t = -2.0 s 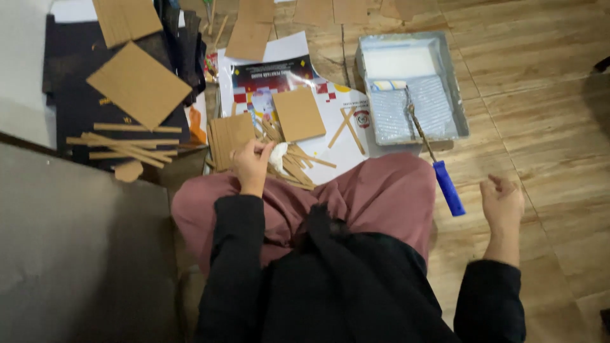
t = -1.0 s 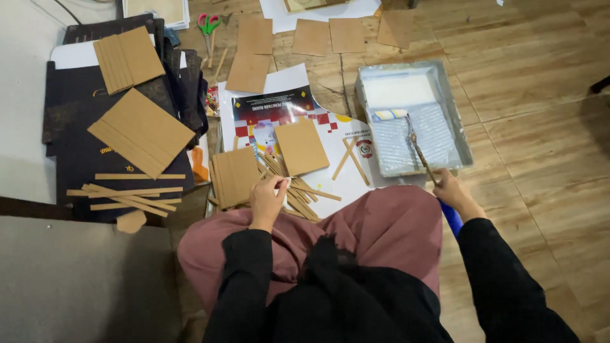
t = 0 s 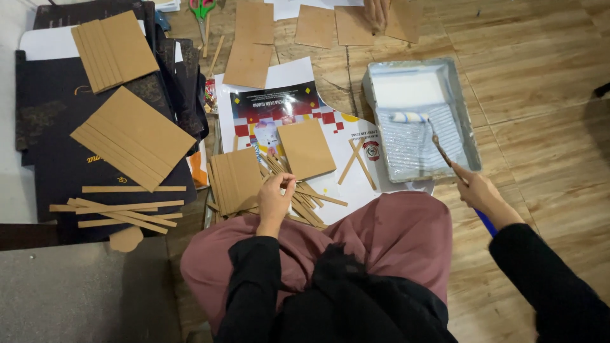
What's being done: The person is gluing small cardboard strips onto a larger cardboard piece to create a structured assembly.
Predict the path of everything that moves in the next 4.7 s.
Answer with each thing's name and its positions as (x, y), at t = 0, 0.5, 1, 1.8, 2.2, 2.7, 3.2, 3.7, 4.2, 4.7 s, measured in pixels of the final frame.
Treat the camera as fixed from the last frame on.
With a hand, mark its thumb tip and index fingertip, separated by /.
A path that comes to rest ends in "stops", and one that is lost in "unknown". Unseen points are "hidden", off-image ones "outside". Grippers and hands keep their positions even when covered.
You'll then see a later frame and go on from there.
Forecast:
paint roller with blue handle: (446, 157) (456, 178) (456, 187) (432, 138) (430, 142) (472, 201) (476, 161) (489, 192) (476, 152) (457, 189)
left hand: (294, 182)/(293, 181) (295, 185)/(298, 186) (296, 187)/(298, 188) (298, 190)/(298, 188) (297, 189)/(298, 187) (298, 191)/(300, 192) (296, 192)/(299, 193) (297, 192)/(300, 193) (295, 193)/(295, 192) (303, 192)/(302, 191)
right hand: (461, 184)/(452, 165) (479, 207)/(466, 187) (480, 220)/(467, 196) (440, 165)/(436, 148) (440, 167)/(433, 149) (497, 234)/(483, 210) (490, 189)/(474, 167) (511, 223)/(496, 201) (478, 175)/(473, 158) (475, 219)/(464, 200)

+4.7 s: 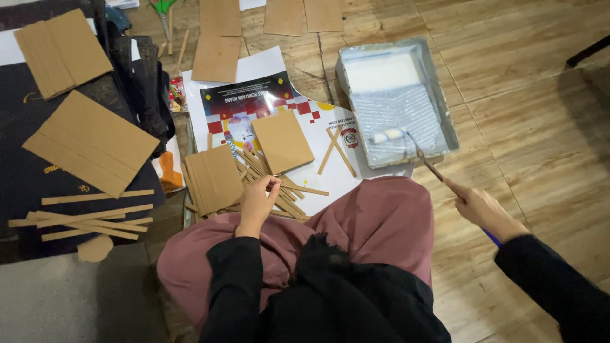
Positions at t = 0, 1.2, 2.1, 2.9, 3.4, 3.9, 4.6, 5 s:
paint roller with blue handle: (433, 170) (410, 132) (424, 160) (422, 158) (422, 157) (424, 137) (434, 132) (433, 166)
left hand: (280, 185)/(279, 184) (275, 189)/(275, 189) (283, 194)/(278, 195) (279, 189)/(282, 194) (281, 188)/(279, 199) (285, 188)/(273, 199) (278, 186)/(276, 192) (283, 190)/(277, 195)
right hand: (454, 198)/(443, 180) (432, 162)/(418, 141) (430, 186)/(428, 170) (427, 185)/(426, 169) (427, 185)/(426, 168) (433, 177)/(431, 153) (442, 174)/(439, 145) (443, 196)/(438, 175)

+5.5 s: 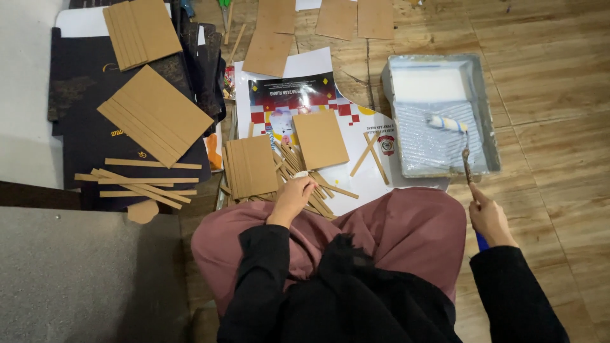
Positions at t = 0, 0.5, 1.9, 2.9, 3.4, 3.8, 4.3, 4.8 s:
paint roller with blue handle: (469, 173) (474, 189) (470, 179) (471, 185) stops
right hand: (476, 204)/(471, 185) (480, 219)/(477, 199) (472, 210)/(472, 190) (381, 190)/(394, 167) (379, 194)/(393, 169) stops

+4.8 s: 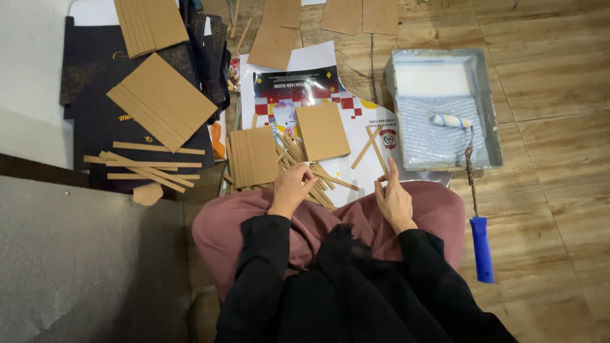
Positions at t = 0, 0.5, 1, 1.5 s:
left hand: (317, 180)/(309, 181) (322, 171)/(311, 176) (304, 137)/(303, 140) (285, 117)/(289, 121)
right hand: (377, 184)/(391, 159) (371, 184)/(378, 165) (369, 137)/(373, 122) (369, 109)/(373, 96)

